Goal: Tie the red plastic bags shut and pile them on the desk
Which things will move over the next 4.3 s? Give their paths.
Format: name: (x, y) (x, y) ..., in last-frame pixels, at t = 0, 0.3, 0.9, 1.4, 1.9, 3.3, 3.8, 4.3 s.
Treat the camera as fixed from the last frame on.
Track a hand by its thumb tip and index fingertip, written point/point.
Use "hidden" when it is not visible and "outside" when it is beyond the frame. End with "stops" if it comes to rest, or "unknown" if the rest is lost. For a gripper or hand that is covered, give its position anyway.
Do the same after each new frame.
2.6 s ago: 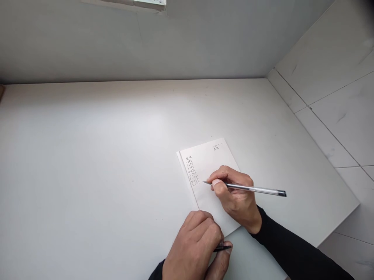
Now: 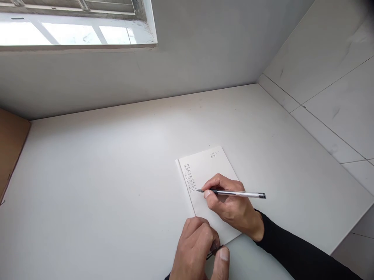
clear pen with black grip: (232, 193) (241, 185) (239, 187) (242, 190) (230, 199) (223, 200) (223, 200) (223, 191)
black pen cap: (214, 251) (213, 250) (206, 240) (195, 233) (203, 235) hidden hidden (202, 220)
left hand: (218, 244)/(215, 259) (218, 242)/(217, 256) (214, 246)/(219, 255) (199, 236)/(201, 258) (208, 241)/(212, 257) unknown
right hand: (208, 193)/(206, 194) (215, 183)/(214, 191) (214, 188)/(215, 198) (220, 192)/(219, 205) (212, 211)/(216, 219) (209, 212)/(186, 237) (206, 214)/(184, 235) (218, 186)/(212, 199)

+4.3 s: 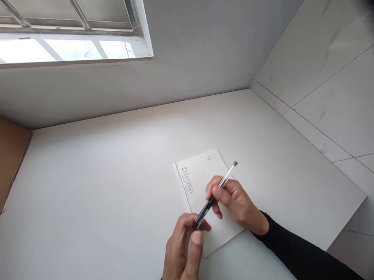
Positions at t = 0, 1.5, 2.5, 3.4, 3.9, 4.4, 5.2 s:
clear pen with black grip: (218, 191) (224, 154) stops
black pen cap: (199, 221) (231, 170) stops
right hand: (213, 187)/(209, 200) (198, 215)/(191, 219) (201, 214)/(195, 218) (212, 194)/(210, 203) (198, 211)/(202, 222) (199, 214)/(192, 210) (264, 197)/(256, 178)

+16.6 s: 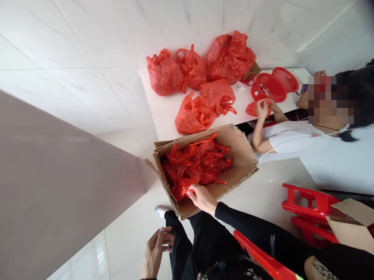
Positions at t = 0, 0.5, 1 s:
small red plastic bag: (184, 187) (176, 192) (178, 195)
left hand: (167, 228)/(171, 231) (180, 196)/(179, 211) (181, 201)/(178, 218)
right hand: (188, 192)/(189, 191) (206, 166)/(206, 165) (214, 175)/(216, 173)

